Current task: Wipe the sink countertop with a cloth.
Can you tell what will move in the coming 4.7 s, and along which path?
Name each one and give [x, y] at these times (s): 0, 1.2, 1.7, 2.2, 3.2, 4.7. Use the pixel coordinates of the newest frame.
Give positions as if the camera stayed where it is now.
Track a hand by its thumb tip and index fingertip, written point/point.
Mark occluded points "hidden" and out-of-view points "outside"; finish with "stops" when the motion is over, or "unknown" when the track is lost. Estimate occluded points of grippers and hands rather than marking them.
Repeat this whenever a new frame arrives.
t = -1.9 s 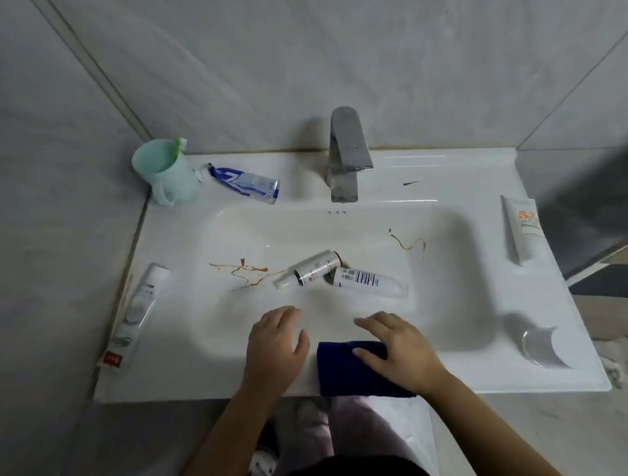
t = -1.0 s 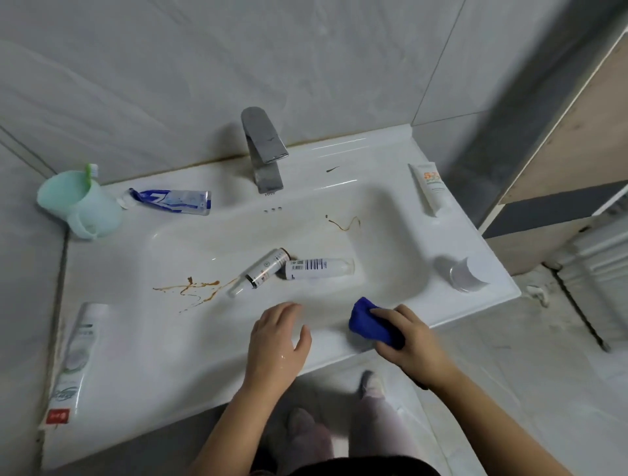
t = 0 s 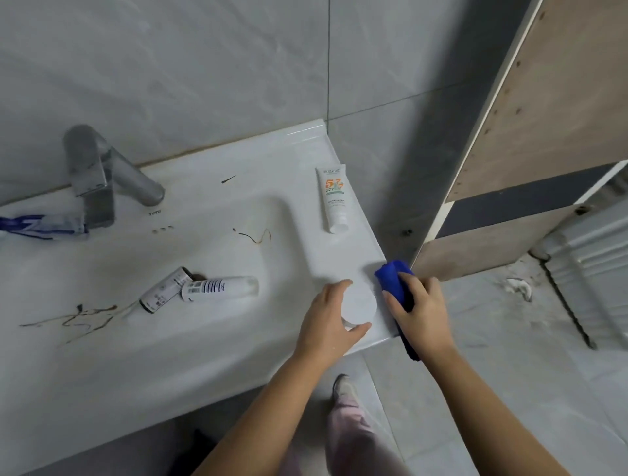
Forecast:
blue cloth: [397, 292] [361, 302] [277, 337] [140, 388] outside [14, 428]
white round jar: [357, 305] [199, 347] [97, 398] outside outside outside
left hand: [368, 317]/[346, 276] [214, 360]/[188, 329] [113, 409]/[80, 381] outside outside outside
right hand: [385, 292]/[398, 271] [354, 308]/[364, 309] [271, 347]/[283, 345] [132, 406]/[153, 392] outside [18, 440]/[12, 419]

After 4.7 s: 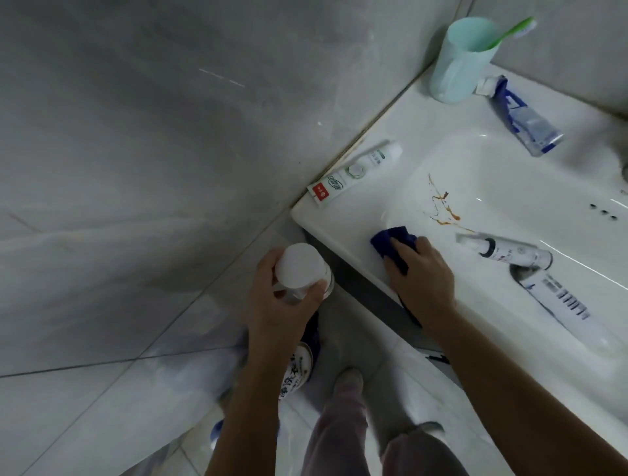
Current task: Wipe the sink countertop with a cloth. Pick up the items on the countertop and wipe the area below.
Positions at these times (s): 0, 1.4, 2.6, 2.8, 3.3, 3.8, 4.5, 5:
blue cloth: [394, 247] outside outside outside outside outside outside outside
white round jar: [303, 271] [554, 378] outside outside outside stops
left hand: [323, 284]/[287, 249] [591, 431]/[602, 373] outside outside outside outside outside outside
right hand: [391, 258]/[397, 239] [626, 436]/[626, 423] outside outside outside outside outside outside

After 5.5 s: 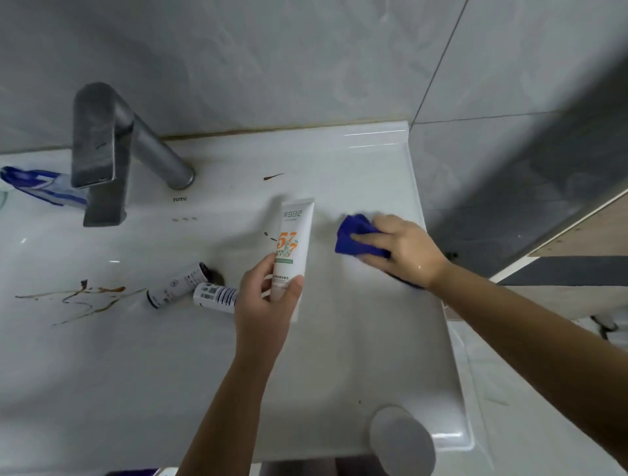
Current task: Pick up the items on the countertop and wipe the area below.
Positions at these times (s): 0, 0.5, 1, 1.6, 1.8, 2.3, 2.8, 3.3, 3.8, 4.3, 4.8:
blue cloth: [359, 238] [337, 202] [391, 138] [442, 183] [390, 131] [413, 145] [469, 230] [332, 169] [267, 152] [262, 161] [215, 183]
white sunscreen tube with orange print: [290, 252] [286, 184] [287, 171] [271, 177] [275, 176] [290, 180] [403, 227] [413, 225] stops
left hand: [296, 276]/[277, 251] [292, 200]/[274, 176] [289, 186]/[274, 162] [274, 192]/[258, 164] [276, 189]/[262, 168] [291, 194]/[277, 165] [388, 240]/[380, 222] [277, 211]/[270, 192] [208, 241]/[204, 223] [121, 154]/[108, 126] [119, 164]/[112, 128]
right hand: [359, 253]/[355, 237] [336, 210]/[336, 199] [376, 145]/[390, 133] [441, 173]/[448, 181] [385, 135]/[394, 123] [409, 145]/[422, 128] [473, 204]/[470, 196] [328, 142]/[325, 144] [258, 147]/[269, 133] [253, 166]/[265, 153] [209, 191]/[215, 177]

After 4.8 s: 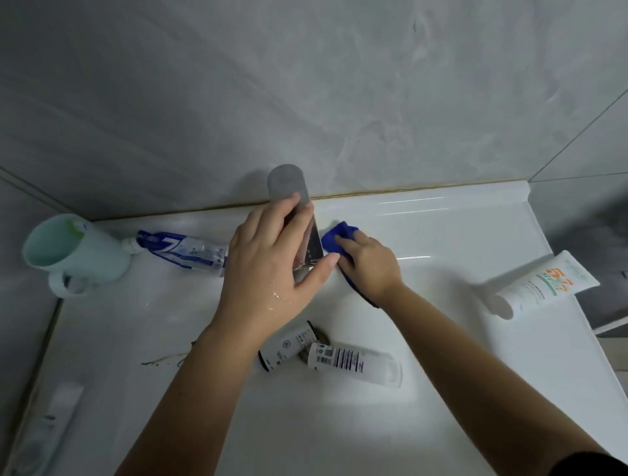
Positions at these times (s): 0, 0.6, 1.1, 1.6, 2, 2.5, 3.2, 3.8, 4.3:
blue cloth: [341, 243] [406, 231] [407, 230] [340, 240] [363, 254] [415, 240] [331, 238] [359, 207] [354, 236]
left hand: [332, 247]/[306, 207] [316, 248]/[302, 212] [316, 247]/[302, 212] [315, 248]/[301, 208] [314, 245]/[301, 210] [314, 245]/[300, 212] [314, 238]/[304, 207] [310, 223]/[301, 196] [233, 328]/[222, 300]
right hand: [338, 253]/[338, 238] [404, 233]/[405, 221] [405, 236]/[411, 228] [341, 248]/[339, 238] [364, 264]/[363, 254] [411, 230]/[410, 220] [326, 246]/[329, 239] [358, 211]/[361, 195] [352, 239]/[356, 229]

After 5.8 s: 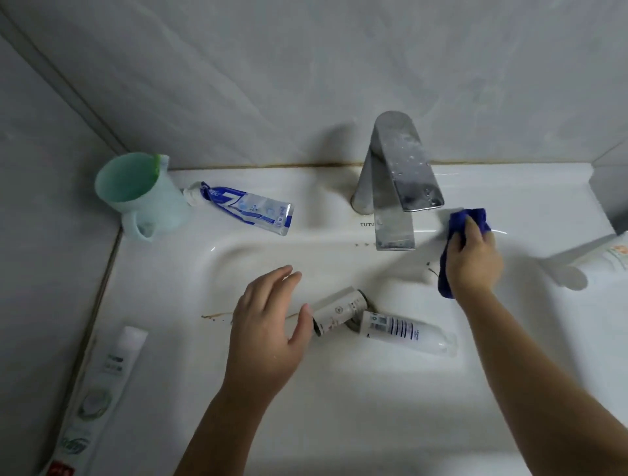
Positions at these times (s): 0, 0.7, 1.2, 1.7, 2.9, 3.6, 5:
blue cloth: [459, 240] [407, 238] [321, 309] [317, 255] [291, 196] [209, 189] [337, 255]
blue and silver toothpaste tube: [245, 207] [245, 207] [245, 207] [249, 206] [196, 283] [176, 295] [307, 211]
left hand: [304, 300]/[297, 273] [355, 353]/[343, 324] [245, 326]/[238, 303] [255, 214]/[231, 203] [173, 280]/[167, 265] [150, 290]/[143, 274] [294, 221]/[295, 202]
right hand: [461, 235]/[469, 219] [407, 239]/[404, 218] [316, 285]/[320, 262] [316, 232]/[323, 212] [284, 185]/[293, 172] [202, 192]/[199, 175] [336, 225]/[339, 213]

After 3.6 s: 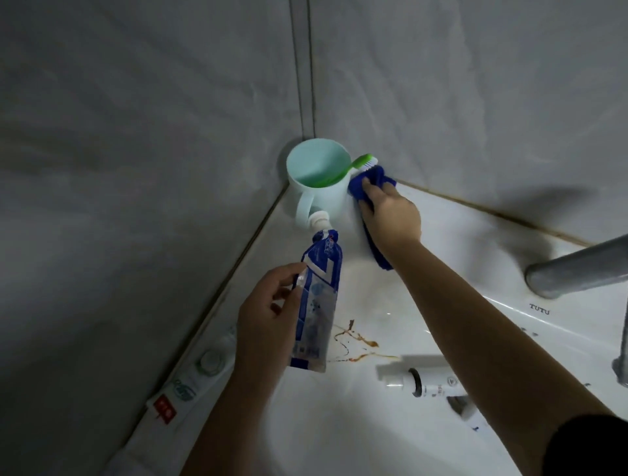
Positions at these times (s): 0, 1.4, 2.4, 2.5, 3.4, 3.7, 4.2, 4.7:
blue cloth: [370, 196] [508, 338] outside outside outside outside [459, 333] [466, 255]
blue and silver toothpaste tube: [316, 297] [461, 259] outside outside outside outside outside hidden
mint green mug with toothbrush: [319, 178] [319, 178] [319, 178] [319, 178] [319, 178] [319, 178] [319, 178] [326, 193]
left hand: [300, 283]/[306, 268] [455, 268]/[464, 249] unknown
right hand: [364, 198]/[365, 177] [526, 304]/[527, 289] outside outside outside outside [471, 288]/[465, 274] [466, 242]/[485, 231]

